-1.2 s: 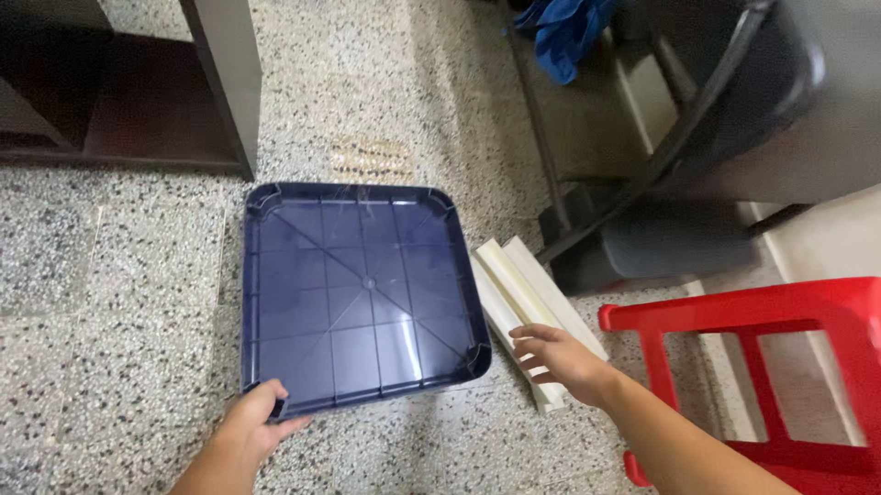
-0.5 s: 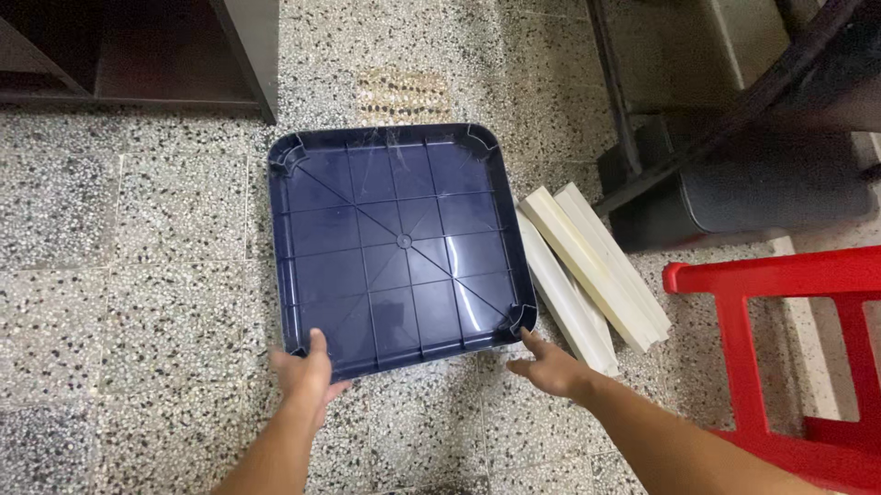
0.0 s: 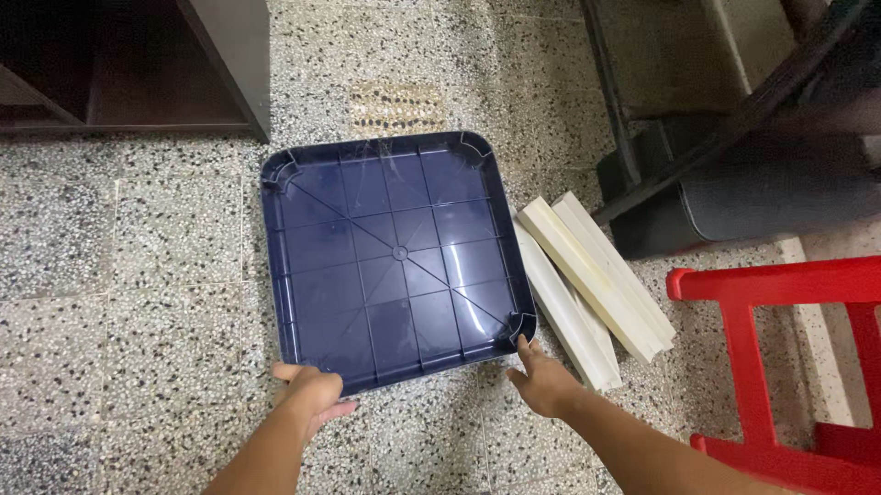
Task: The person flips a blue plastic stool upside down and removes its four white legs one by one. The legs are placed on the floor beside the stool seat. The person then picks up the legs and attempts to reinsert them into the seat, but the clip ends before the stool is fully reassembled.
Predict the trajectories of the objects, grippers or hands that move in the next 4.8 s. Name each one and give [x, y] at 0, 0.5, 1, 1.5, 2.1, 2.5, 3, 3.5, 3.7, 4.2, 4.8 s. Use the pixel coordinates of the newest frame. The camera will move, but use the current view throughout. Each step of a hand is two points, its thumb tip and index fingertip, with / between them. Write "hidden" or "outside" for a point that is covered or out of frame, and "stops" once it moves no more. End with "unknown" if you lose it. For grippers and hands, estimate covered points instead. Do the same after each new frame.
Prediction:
white plastic stool leg: [562, 309] [562, 309] [550, 312] [547, 313] [539, 313] [540, 314] [560, 334] [582, 352] [583, 359] [566, 352] [578, 372]
left hand: [331, 385]/[286, 370] [337, 382]/[278, 364] [344, 378]/[278, 362] [347, 378]/[282, 363] [343, 382]/[281, 366] [345, 381]/[295, 361] [342, 375]/[284, 359] [331, 381]/[288, 351] [328, 378]/[291, 348] [326, 384]/[302, 358] [319, 379]/[280, 344]
right hand: [510, 370]/[526, 333] [528, 357]/[534, 317] [570, 384]/[602, 342] [550, 376]/[593, 335] [533, 401]/[572, 373] [530, 390]/[543, 389] [570, 416]/[566, 412] [604, 441]/[594, 419] [621, 456]/[590, 432] [619, 455]/[571, 430] [622, 466]/[573, 438]

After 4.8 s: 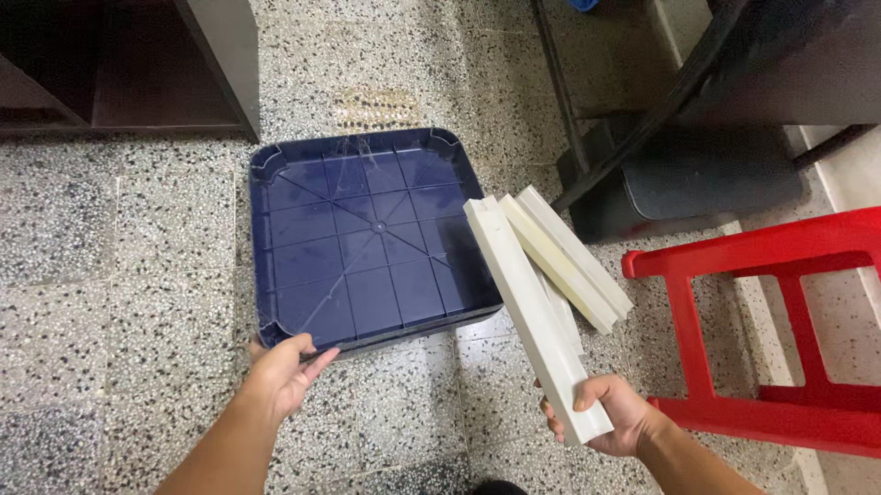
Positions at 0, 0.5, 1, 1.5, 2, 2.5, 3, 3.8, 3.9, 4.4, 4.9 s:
blue plastic stool seat: [374, 237] [382, 225] [409, 217] [413, 270] [413, 275] [419, 289] [417, 291] [410, 296] [410, 294] [420, 299] [440, 288]
white plastic stool leg: [537, 320] [544, 324] [566, 306] [564, 283] [579, 287] [554, 272] [560, 305] [576, 291] [585, 285] [602, 294] [625, 303]
left hand: [315, 349]/[278, 323] [328, 314]/[266, 293] [347, 243]/[266, 158] [412, 182]/[337, 62] [429, 195]/[365, 61] [420, 225]/[353, 75] [405, 233]/[365, 76] [390, 247]/[343, 83] [393, 246]/[348, 84] [405, 247]/[374, 85] [443, 242]/[428, 81]
right hand: [581, 404]/[542, 389] [588, 408]/[545, 395] [627, 408]/[570, 386] [656, 416]/[579, 379] [647, 430]/[585, 376] [608, 435]/[592, 360] [634, 457]/[645, 370] [682, 428]/[699, 329] [698, 420]/[716, 317] [714, 423]/[739, 321] [731, 441]/[760, 334]

